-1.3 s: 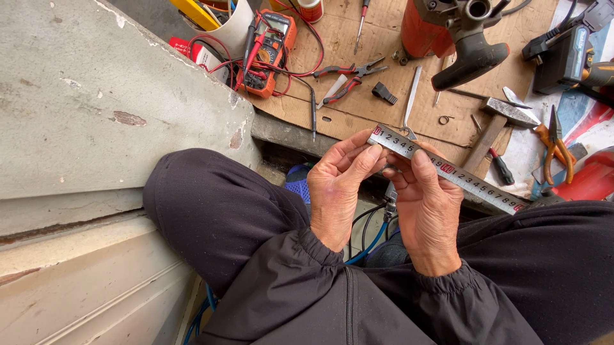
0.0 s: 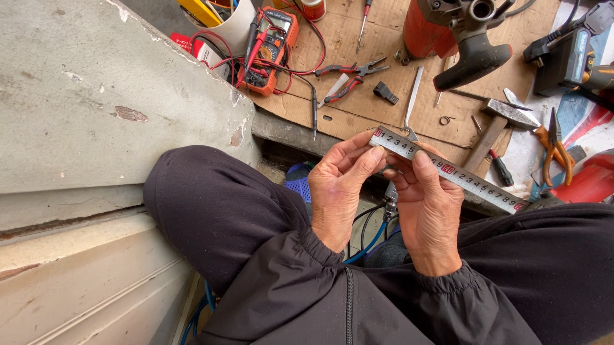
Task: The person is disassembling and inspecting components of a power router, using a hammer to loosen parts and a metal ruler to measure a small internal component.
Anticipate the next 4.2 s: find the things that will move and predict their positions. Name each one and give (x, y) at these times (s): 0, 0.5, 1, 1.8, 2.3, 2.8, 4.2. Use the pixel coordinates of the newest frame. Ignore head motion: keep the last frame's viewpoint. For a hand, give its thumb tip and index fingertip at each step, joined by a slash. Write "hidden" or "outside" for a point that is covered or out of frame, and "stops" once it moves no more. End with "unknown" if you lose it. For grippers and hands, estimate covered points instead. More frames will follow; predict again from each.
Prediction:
metal ruler strip: (447, 169) (464, 166) (491, 159) (489, 156) (455, 133) (448, 130) (445, 136)
small whitish router component: hidden (374, 142) (378, 143) (386, 147) (386, 150) (395, 154) (393, 155)
left hand: (380, 153)/(370, 134) (374, 150)/(367, 137) (372, 148)/(370, 137) (381, 154)/(379, 140) (377, 154)/(382, 145) (388, 158)/(388, 146) (392, 162)/(389, 149)
right hand: (421, 157)/(415, 147) (440, 153)/(434, 147) (450, 155)/(454, 144) (436, 153)/(445, 141) (405, 159)/(404, 143) (398, 158)/(400, 149) (398, 159)/(398, 155)

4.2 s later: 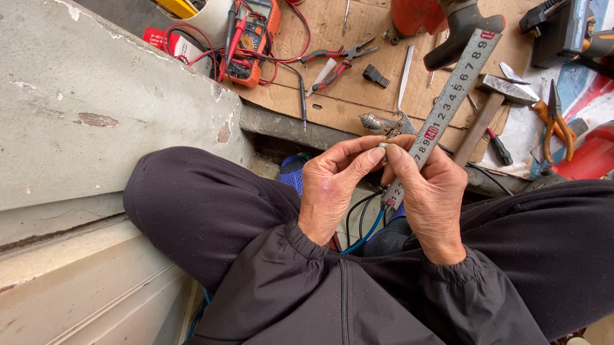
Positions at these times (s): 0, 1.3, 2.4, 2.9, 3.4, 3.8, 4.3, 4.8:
metal ruler strip: (436, 123) (433, 122) (439, 106) (428, 112) (411, 107) (401, 95) (404, 83) (396, 85)
small whitish router component: (383, 146) (382, 142) (351, 119) (335, 87) hidden hidden hidden hidden
left hand: (381, 153)/(379, 138) (375, 145)/(373, 135) (339, 125)/(344, 121) (322, 97)/(322, 89) (320, 95)/(324, 85) (310, 82)/(315, 77) (325, 104)/(329, 93) (328, 95)/(330, 84)
right hand: (388, 150)/(388, 145) (387, 148)/(386, 140) (433, 105)/(429, 105) (428, 119)/(428, 114) (426, 115)/(428, 111) (394, 99)/(390, 94) (395, 111)/(389, 109) (403, 92)/(400, 82)

